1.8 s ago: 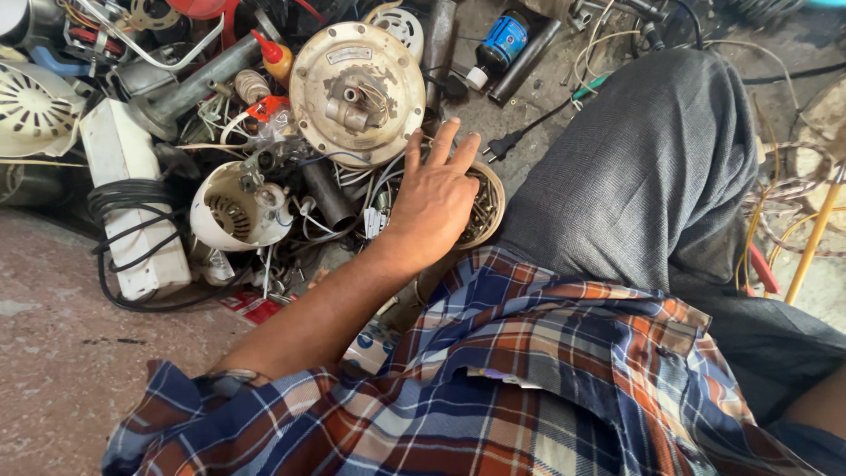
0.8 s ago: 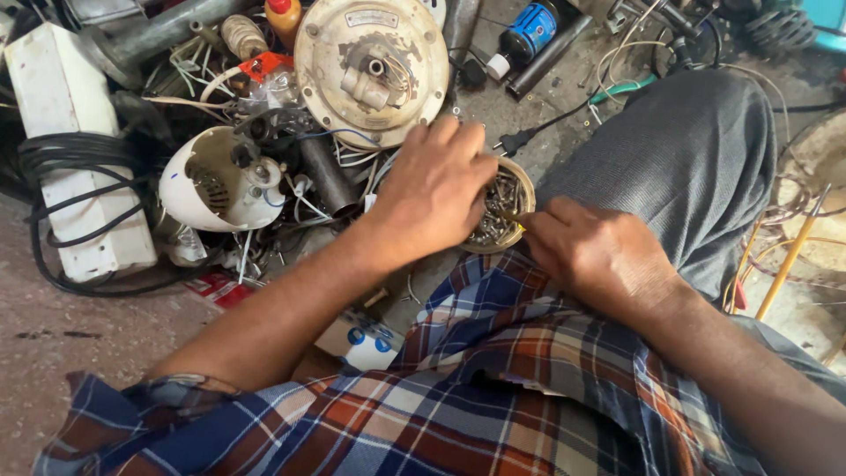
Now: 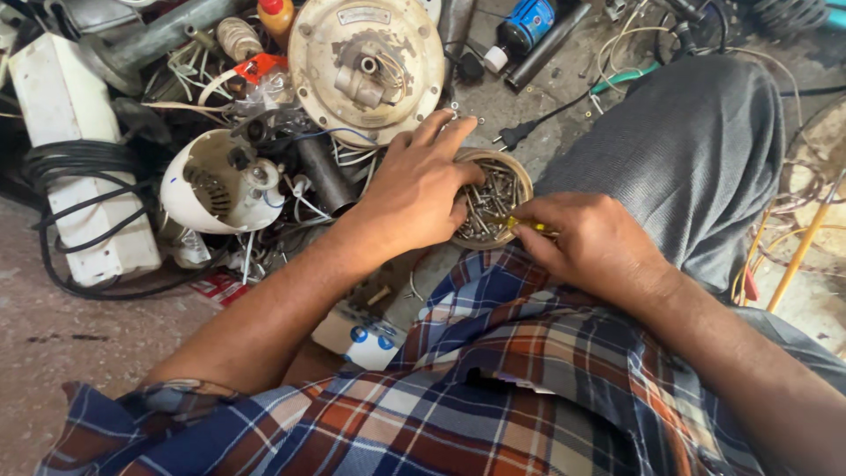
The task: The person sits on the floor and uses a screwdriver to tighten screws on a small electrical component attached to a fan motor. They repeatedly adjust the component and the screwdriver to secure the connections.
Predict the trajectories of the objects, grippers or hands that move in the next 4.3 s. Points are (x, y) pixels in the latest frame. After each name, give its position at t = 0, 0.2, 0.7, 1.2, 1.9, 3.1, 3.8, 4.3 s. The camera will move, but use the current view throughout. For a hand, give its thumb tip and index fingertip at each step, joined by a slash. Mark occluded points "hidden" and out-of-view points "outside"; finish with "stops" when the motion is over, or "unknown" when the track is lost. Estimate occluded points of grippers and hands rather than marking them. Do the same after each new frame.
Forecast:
yellow-handled screwdriver: (521, 226) (521, 236) (509, 217) (509, 213) (504, 219) (587, 224) outside outside
left hand: (457, 211)/(475, 183) (456, 208)/(476, 183) (470, 213)/(464, 206) (472, 206)/(463, 203) (471, 217)/(472, 211) (473, 215)/(468, 209) (775, 212)/(772, 208) outside
right hand: (520, 232)/(518, 217) (524, 242)/(522, 226) (517, 225)/(533, 229) (513, 222)/(531, 225) (509, 206)/(517, 205) (612, 225)/(605, 216) outside outside

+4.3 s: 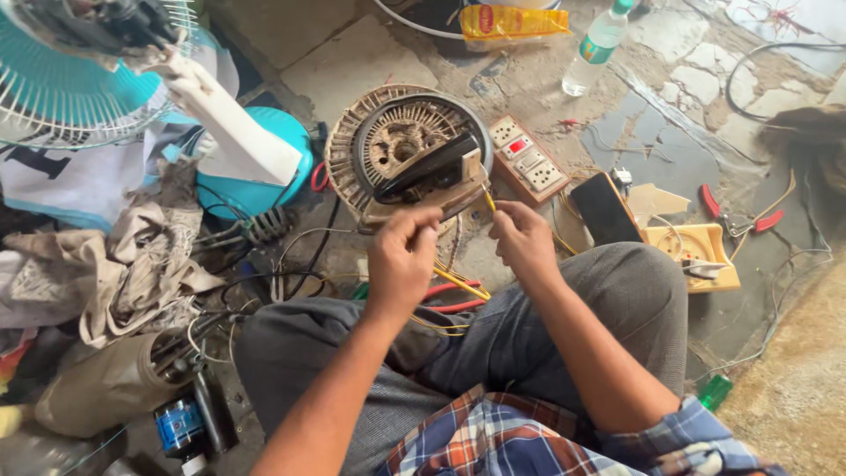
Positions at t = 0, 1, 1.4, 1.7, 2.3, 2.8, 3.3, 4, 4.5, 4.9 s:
yellow-handled screwdriver: (492, 204) (483, 202) (491, 205) (499, 211) (494, 180) (484, 188) (484, 186) (489, 192) (512, 241) (510, 244)
old electric iron with black handle: (428, 180) (449, 175) (452, 176) (452, 175) (452, 174) (452, 175) (452, 175) (453, 175) (431, 185) (431, 185)
left hand: (428, 227)/(434, 215) (422, 138)/(431, 125) (423, 141)/(435, 129) (425, 140)/(436, 129) (427, 141)/(435, 127) (425, 144)/(434, 126) (425, 143)/(435, 126) (425, 138)/(433, 122) (447, 217)/(455, 213) (438, 237)/(461, 235)
right hand: (498, 213)/(491, 206) (485, 215)/(485, 200) (496, 207)/(493, 197) (495, 210)/(497, 195) (475, 186)/(482, 182) (475, 184)/(484, 184) (473, 185)/(485, 184) (475, 189)/(485, 194) (486, 231)/(489, 220) (482, 237)/(480, 224)

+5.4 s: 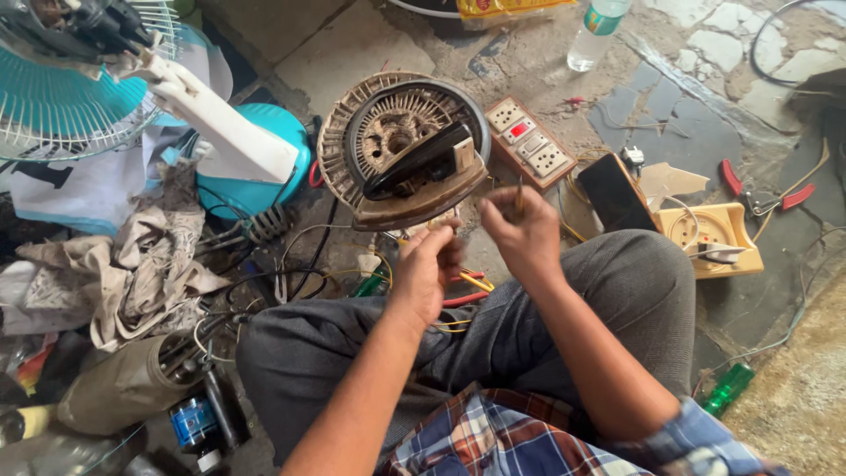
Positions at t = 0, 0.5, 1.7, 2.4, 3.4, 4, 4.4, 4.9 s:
yellow-handled screwdriver: (518, 202) (498, 179) (504, 177) (509, 206) (505, 174) (504, 172) (503, 176) (506, 209)
old electric iron with black handle: (423, 180) (458, 169) (464, 165) (470, 170) (469, 163) (470, 171) stops
left hand: (445, 225)/(457, 220) (476, 145)/(455, 118) (478, 159)/(463, 118) (476, 169)/(464, 115) (491, 145)/(462, 120) (478, 168)/(463, 117) stops
right hand: (480, 208)/(487, 206) (475, 177)/(482, 174) (479, 171)/(481, 173) (493, 206)/(498, 188) (481, 170)/(481, 166) (477, 170)/(482, 169) (478, 170)/(479, 170) (501, 214)/(502, 197)

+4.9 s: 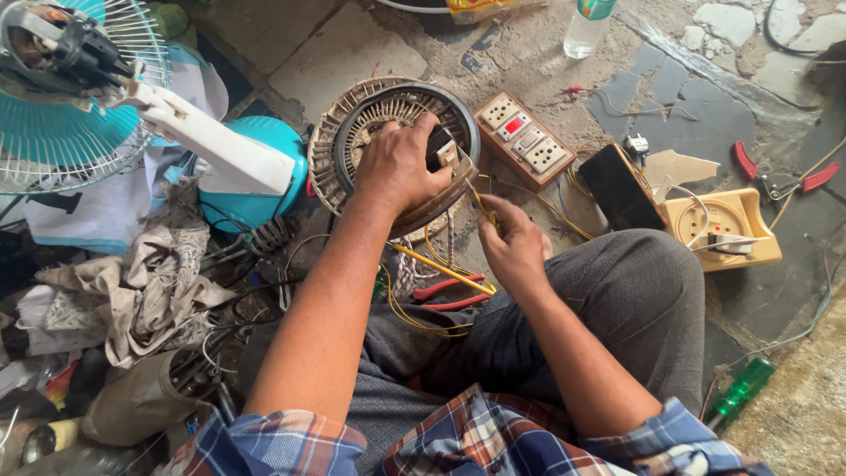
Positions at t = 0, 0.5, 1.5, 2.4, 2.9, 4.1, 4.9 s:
yellow-handled screwdriver: (485, 210) (467, 183) (455, 116) (441, 122) (462, 91) (441, 97) (425, 112)
old electric iron with black handle: (442, 178) (434, 168) (381, 164) stops
left hand: (453, 170)/(432, 122) (458, 158)/(426, 126) (409, 117)/(396, 108) (381, 69)/(381, 97) (382, 121)/(402, 87) (394, 121)/(395, 94) (393, 121)/(399, 94)
right hand: (479, 216)/(481, 197) (450, 177)/(463, 174) (428, 131)/(431, 127) (423, 122)/(422, 112) (434, 100)/(437, 95) (455, 87)/(450, 83) (443, 105)/(445, 89)

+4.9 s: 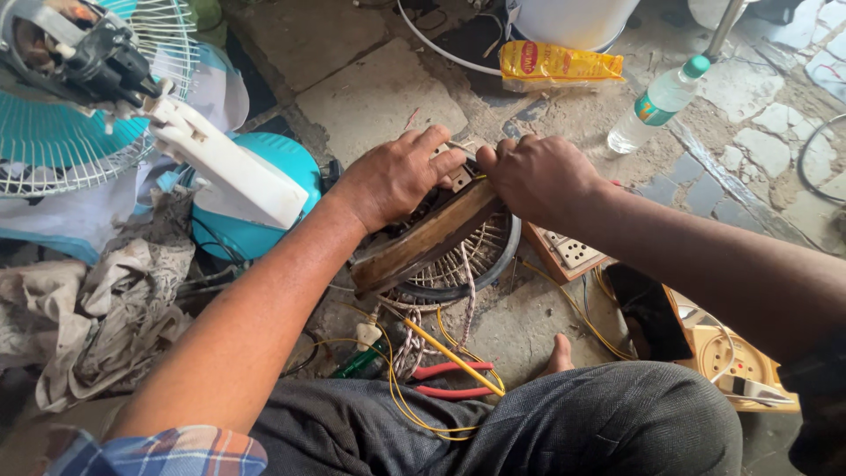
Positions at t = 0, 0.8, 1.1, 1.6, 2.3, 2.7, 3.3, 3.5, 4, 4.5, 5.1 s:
yellow-handled screwdriver: (481, 176) hidden hidden (521, 195) (490, 133) (531, 157) (517, 173) (514, 170) (519, 180) stops
old electric iron with black handle: (426, 225) (430, 233) (433, 223) (410, 228) (429, 225) (425, 190) (432, 206) (431, 206) (442, 218) (451, 229) (448, 222)
small metal screw: hidden hidden hidden hidden hidden hidden hidden hidden hidden (472, 177) (456, 157)
left hand: (447, 181)/(461, 156) (463, 205)/(466, 165) (448, 153)/(435, 138) (437, 164)/(431, 154) (447, 160)/(445, 146) (419, 108)/(410, 108) (430, 124)/(418, 126) (430, 125)/(419, 127) (466, 155)/(460, 146) (477, 178)/(474, 167) (461, 158)/(458, 156)
right hand: (503, 174)/(507, 157) (501, 183)/(499, 164) (502, 196)/(499, 171) (527, 211)/(527, 193) (480, 152)/(470, 166) (549, 159)/(543, 156) (537, 156)/(527, 157) (529, 155)/(520, 158) (500, 174)/(511, 174) (517, 164)/(523, 172) (508, 171)/(515, 179)

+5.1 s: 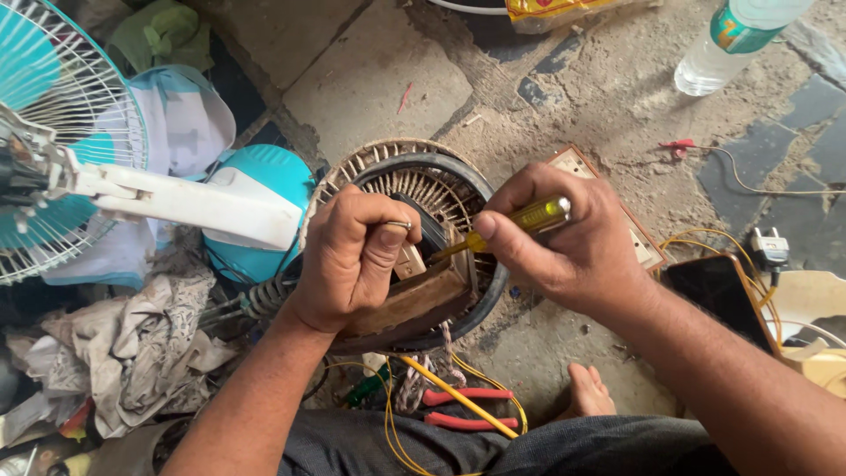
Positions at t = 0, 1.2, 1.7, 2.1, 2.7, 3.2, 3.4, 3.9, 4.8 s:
yellow-handled screwdriver: (509, 227) (513, 235) (604, 253) (535, 250) (666, 342) (526, 345) (516, 349) (533, 354) (521, 282)
old electric iron with black handle: (416, 288) (439, 267) (411, 270) (426, 310) (430, 301) (464, 302) (465, 304) (473, 304) (460, 310)
left hand: (405, 226)/(403, 221) (388, 223)/(393, 215) (342, 189)/(349, 194) (381, 192)/(378, 199) (337, 219)/(340, 209) (475, 310)/(466, 260) (481, 316)/(467, 260) (484, 316)/(467, 262) (440, 304)/(460, 269)
right hand: (484, 223)/(503, 224) (508, 231)/(518, 220) (659, 185)/(605, 222) (500, 256)/(515, 235) (722, 323)/(678, 305) (546, 378)/(544, 339) (529, 378)/(531, 345) (537, 373)/(543, 345) (493, 285)/(516, 284)

